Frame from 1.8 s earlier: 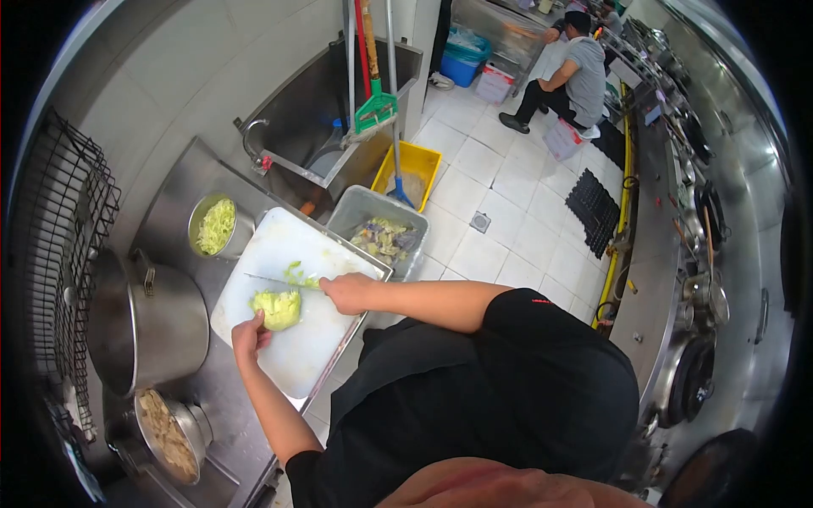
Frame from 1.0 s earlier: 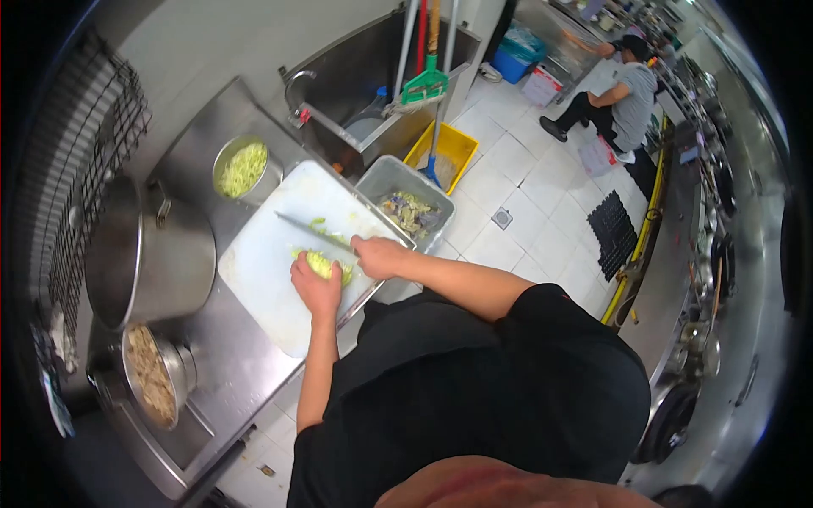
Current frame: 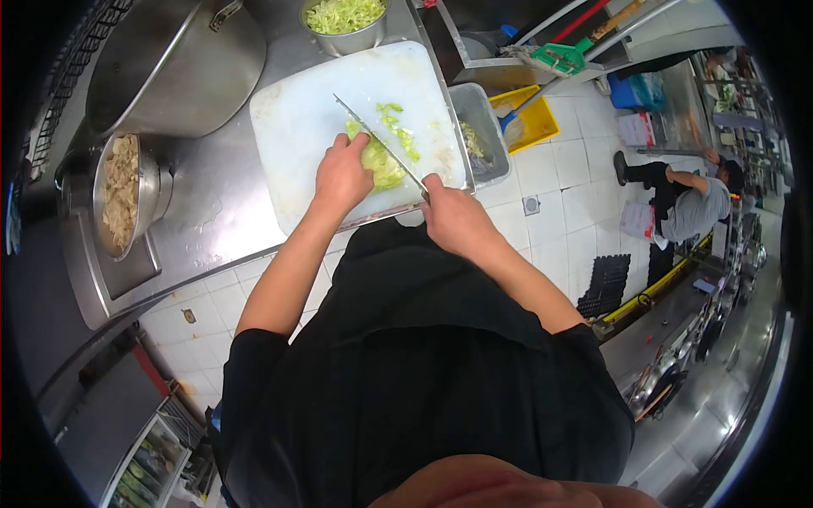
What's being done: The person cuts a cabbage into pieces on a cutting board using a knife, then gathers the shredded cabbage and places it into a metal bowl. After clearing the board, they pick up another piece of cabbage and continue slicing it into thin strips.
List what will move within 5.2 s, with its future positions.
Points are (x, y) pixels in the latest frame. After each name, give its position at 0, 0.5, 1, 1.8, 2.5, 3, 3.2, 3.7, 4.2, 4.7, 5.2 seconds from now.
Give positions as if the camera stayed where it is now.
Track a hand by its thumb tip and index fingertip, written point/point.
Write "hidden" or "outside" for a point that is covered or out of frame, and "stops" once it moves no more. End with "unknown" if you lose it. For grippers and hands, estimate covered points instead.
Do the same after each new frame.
large kitchen knife: (385, 147) (373, 140) (382, 151) (365, 136) (372, 139) (373, 140) (366, 142) (361, 140) (362, 140) (357, 140) (353, 139)
left hand: (366, 173)/(362, 141) (366, 172)/(363, 143) (363, 172)/(361, 141) (362, 172)/(360, 145) (362, 172)/(359, 146) (361, 173)/(357, 149) (362, 172)/(357, 148) (362, 172)/(356, 150) (352, 172)/(354, 153) stops
right hand: (428, 208)/(434, 194) (412, 198)/(417, 186) (433, 207)/(434, 197) (409, 189)/(409, 178) (417, 199)/(423, 183) (419, 199)/(424, 185) (406, 200)/(410, 188) (399, 197)/(405, 185) (399, 194)/(404, 181) (401, 188)/(401, 179) (396, 188)/(398, 177)

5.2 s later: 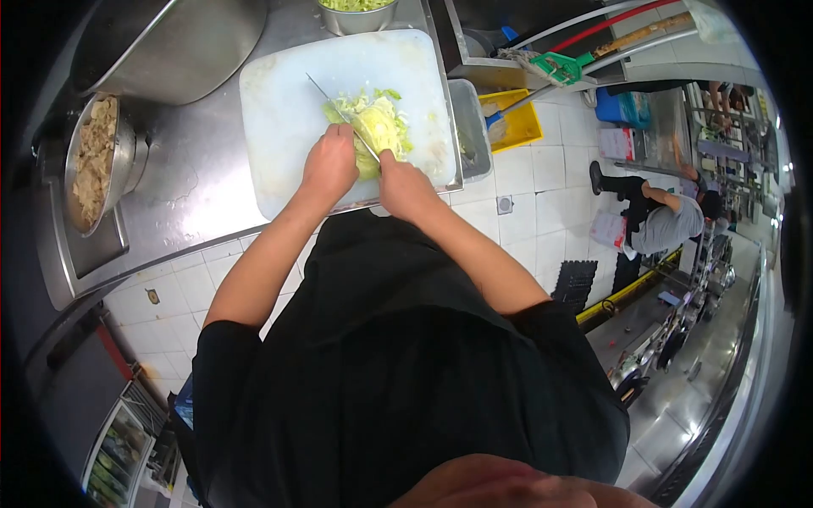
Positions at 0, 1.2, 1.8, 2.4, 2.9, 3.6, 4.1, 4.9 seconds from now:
large kitchen knife: (348, 122) (360, 139) (363, 146) (360, 142) (359, 129) (359, 134) (346, 133) (367, 133)
right hand: (386, 177)/(390, 167) (399, 204)/(406, 188) (407, 211)/(414, 193) (405, 210)/(413, 192) (395, 188)/(403, 177) (393, 198)/(401, 183) (380, 189)/(386, 176) (403, 200)/(412, 186)

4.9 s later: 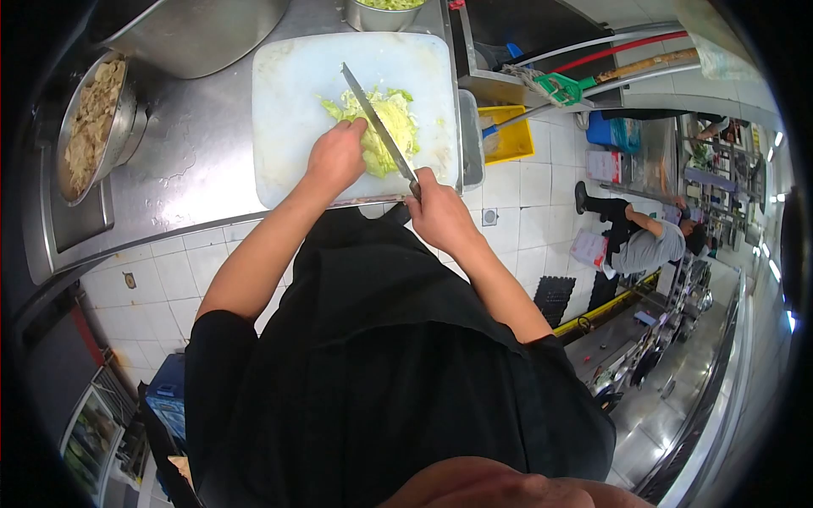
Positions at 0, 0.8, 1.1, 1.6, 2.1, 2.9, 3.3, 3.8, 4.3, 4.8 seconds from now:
large kitchen knife: (381, 130) (379, 121) (374, 135) (362, 125) (374, 130) (382, 135) (379, 143) (364, 120) (365, 127) (376, 141)
piece of green cabbage: (372, 147) (371, 146) (371, 148) (369, 149) (370, 149) (372, 162) stops
left hand: (352, 149)/(359, 132) (356, 150)/(357, 133) (356, 148)/(354, 134) (357, 150)/(356, 136) (363, 154)/(360, 136) (366, 155)/(361, 146) (358, 160)/(362, 153) stops
right hand: (410, 200)/(419, 187) (404, 190)/(414, 176) (407, 207)/(416, 190) (387, 188)/(396, 176) (401, 192)/(409, 179) (416, 197)/(421, 183) (409, 205)/(417, 192) (392, 182)/(400, 171) (385, 192)/(396, 180) (396, 198)/(407, 183)

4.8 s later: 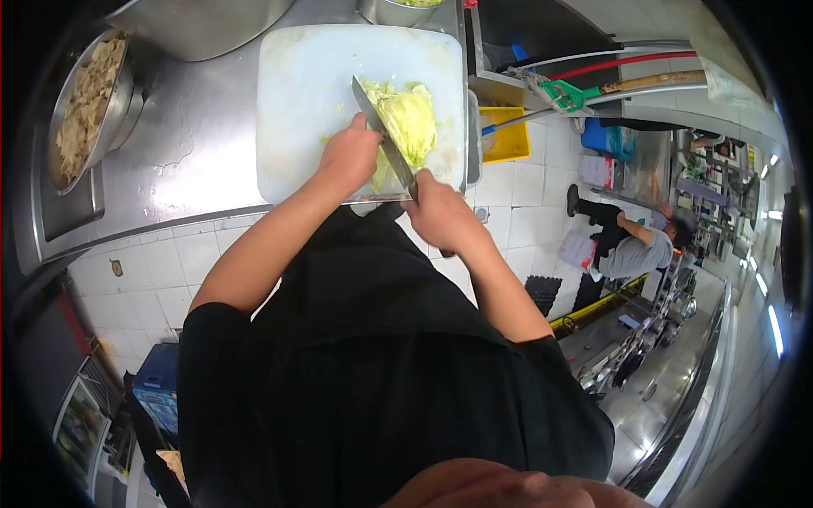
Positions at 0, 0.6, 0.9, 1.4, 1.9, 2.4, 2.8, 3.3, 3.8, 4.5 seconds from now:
large kitchen knife: (387, 140) (390, 142) (378, 118) (387, 106) (380, 141) (379, 141) (385, 148) (384, 148) (377, 127) (376, 130)
right hand: (405, 199)/(417, 184) (411, 207)/(426, 197) (398, 179)/(412, 169) (406, 171)/(420, 158) (397, 211)/(410, 200) (394, 208)/(409, 197) (402, 211)/(418, 203) (408, 212)/(423, 205) (392, 185)/(407, 178) (392, 191)/(405, 183)

